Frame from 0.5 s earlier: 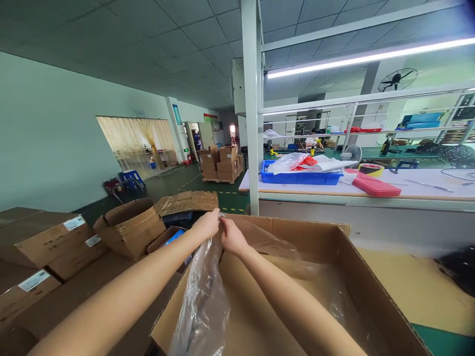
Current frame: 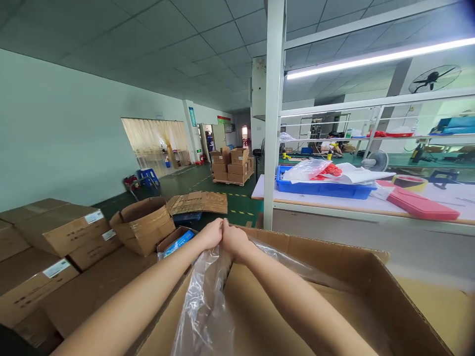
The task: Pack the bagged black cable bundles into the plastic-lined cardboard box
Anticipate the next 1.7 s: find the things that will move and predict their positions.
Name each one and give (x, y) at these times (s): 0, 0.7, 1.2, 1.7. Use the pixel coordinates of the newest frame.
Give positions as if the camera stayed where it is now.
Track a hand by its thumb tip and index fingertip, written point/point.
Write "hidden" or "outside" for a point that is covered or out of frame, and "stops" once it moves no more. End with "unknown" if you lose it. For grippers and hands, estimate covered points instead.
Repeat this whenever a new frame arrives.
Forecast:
large open cardboard box: (286, 311) (274, 312) (270, 312) (273, 318)
clear plastic liner: (249, 302) (254, 295) (261, 314) (264, 327)
left hand: (227, 227)/(227, 226) (232, 224)/(237, 222) (230, 222)/(231, 220) (231, 223)/(232, 220)
right hand: (223, 239)/(224, 224) (321, 308)/(323, 294) (373, 255)/(380, 250) (358, 266)/(368, 263)

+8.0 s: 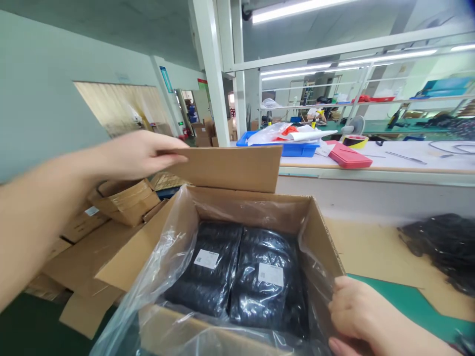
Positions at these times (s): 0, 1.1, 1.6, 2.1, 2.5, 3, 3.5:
large open cardboard box: (234, 277) (226, 265) stops
clear plastic liner: (226, 282) (219, 267) (209, 278) stops
flat cardboard sheet: (224, 168) (225, 179) stops
left hand: (168, 136)/(181, 151) (154, 319)/(174, 309) outside/(168, 337) unknown

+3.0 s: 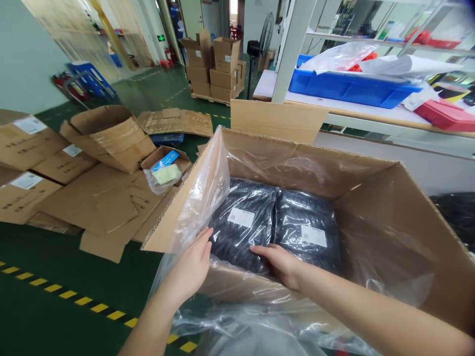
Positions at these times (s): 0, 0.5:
left hand: (209, 241)/(211, 230) (216, 232)/(211, 220)
right hand: (250, 248)/(253, 248) (269, 226)/(266, 229)

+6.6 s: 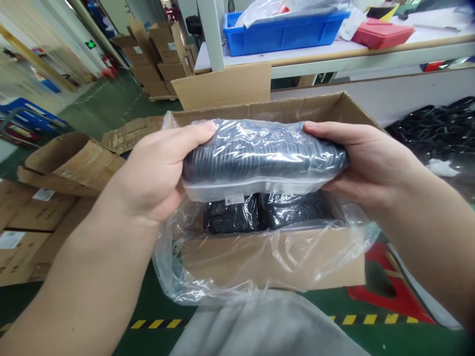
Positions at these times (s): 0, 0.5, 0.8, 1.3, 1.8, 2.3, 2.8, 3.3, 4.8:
bagged black cable bundle: (263, 158) (234, 196) (231, 197) (231, 201) (229, 198) (230, 198) (230, 197) (230, 196) (227, 199)
bagged black cable bundle: (298, 208) (298, 208) (298, 208) (298, 208) (298, 208) (303, 164) (336, 142) (371, 137) (272, 182)
left hand: (216, 126)/(221, 132) (204, 185)/(199, 171) (215, 225)/(208, 213) (210, 232)/(211, 246) (211, 228)/(218, 220) (254, 197)/(258, 191) (264, 203)/(259, 199) (266, 203)/(257, 202) (285, 185)/(267, 187)
right hand: (304, 127)/(287, 141) (256, 177)/(252, 180) (244, 215)/(248, 208) (201, 203)/(197, 185) (214, 221)/(209, 204) (261, 204)/(259, 193) (274, 182)/(271, 187) (279, 175)/(276, 179) (280, 167)/(282, 166)

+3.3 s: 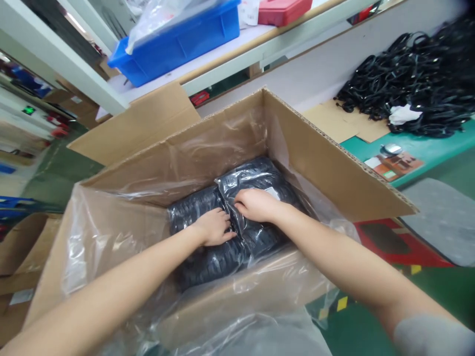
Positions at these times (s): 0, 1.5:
bagged black cable bundle: (260, 203) (270, 207)
left hand: (239, 236)/(231, 236) (250, 210)/(238, 212)
right hand: (237, 204)/(238, 208) (236, 193)/(242, 187)

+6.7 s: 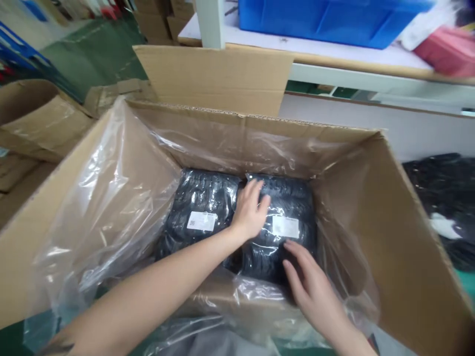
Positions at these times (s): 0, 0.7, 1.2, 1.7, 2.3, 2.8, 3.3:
bagged black cable bundle: (279, 229) (272, 223) (268, 235) (267, 235) (271, 234) (280, 234) (270, 235)
left hand: (268, 194)/(266, 183) (285, 224)/(295, 207) (254, 214)/(257, 197) (270, 280)/(258, 239) (256, 244)/(253, 233) (257, 226)/(249, 224) unknown
right hand: (289, 264)/(285, 245) (278, 231)/(289, 218) (269, 261)/(287, 233) (253, 225)/(275, 206) (266, 223)/(273, 225) (275, 221)/(278, 223) (258, 250)/(268, 230)

